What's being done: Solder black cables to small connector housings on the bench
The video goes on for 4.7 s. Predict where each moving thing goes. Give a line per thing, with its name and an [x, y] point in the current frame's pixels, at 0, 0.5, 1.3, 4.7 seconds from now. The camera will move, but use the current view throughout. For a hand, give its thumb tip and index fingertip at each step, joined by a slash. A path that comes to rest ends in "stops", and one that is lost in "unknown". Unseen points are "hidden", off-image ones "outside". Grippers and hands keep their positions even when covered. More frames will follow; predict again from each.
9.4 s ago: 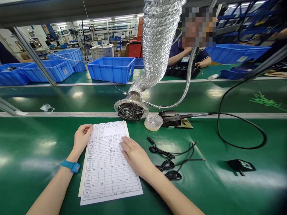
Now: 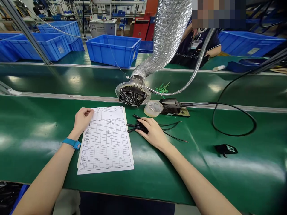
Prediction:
bunch of coiled black cables: [142, 127] [142, 127] [142, 128] [160, 122]
black plug adapter housing: [226, 150] [226, 150] [226, 150] [249, 150]
right hand: [137, 129]/[136, 120] [138, 130]/[137, 121] [138, 131]/[137, 121] [237, 148]/[249, 142]

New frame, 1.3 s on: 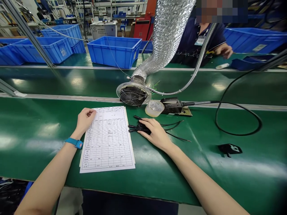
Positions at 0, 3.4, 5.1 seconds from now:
bunch of coiled black cables: [143, 127] [161, 122] [161, 122]
black plug adapter housing: [230, 149] [255, 151] [270, 148]
right hand: [139, 130]/[138, 121] [242, 148]/[255, 142] [270, 147]/[278, 143]

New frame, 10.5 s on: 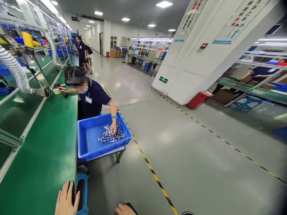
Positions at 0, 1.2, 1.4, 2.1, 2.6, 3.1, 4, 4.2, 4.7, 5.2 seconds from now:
black plug adapter housing: hidden [67, 144] [68, 135] stops
handful of small white-and-black connectors: hidden [46, 154] [54, 152] [61, 172] [69, 152] [66, 147] [63, 146] [60, 149] [63, 150] [63, 156]
left hand: [76, 197]/[77, 184] [46, 170]/[37, 168] [57, 150]/[52, 146] [55, 169]/[59, 167] [41, 161]/[35, 159] [32, 162]/[14, 168] outside [26, 157]/[18, 155] [23, 183]/[14, 179] [11, 214]/[7, 212]
right hand: [113, 210]/[114, 206] [60, 144]/[61, 143] [62, 135]/[63, 134] [60, 162]/[63, 171] [67, 146]/[66, 152] [65, 141]/[64, 146] [63, 140]/[63, 145] [61, 142]/[61, 148] [63, 143]/[63, 149] [59, 149]/[63, 156]

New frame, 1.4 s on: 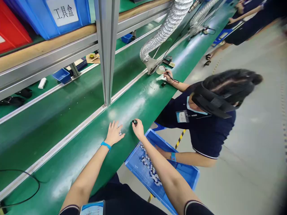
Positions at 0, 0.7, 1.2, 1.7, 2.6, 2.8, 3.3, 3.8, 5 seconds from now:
handful of small white-and-black connectors: [120, 133] [114, 155] [130, 151] [133, 152] [137, 167] [134, 168] [136, 174] [134, 185] outside
left hand: [123, 133]/[122, 125] [113, 149]/[115, 148] [112, 136]/[110, 128] [106, 123]/[98, 115] [93, 108]/[86, 102] [106, 115]/[104, 107] [96, 132]/[94, 123] [86, 152]/[85, 143] outside/[80, 199]
right hand: [134, 123]/[134, 120] [118, 147]/[115, 152] [132, 144]/[127, 146] [136, 145]/[131, 146] [141, 157]/[136, 160] [138, 157]/[133, 161] [139, 163]/[135, 167] [135, 172]/[132, 179] outside

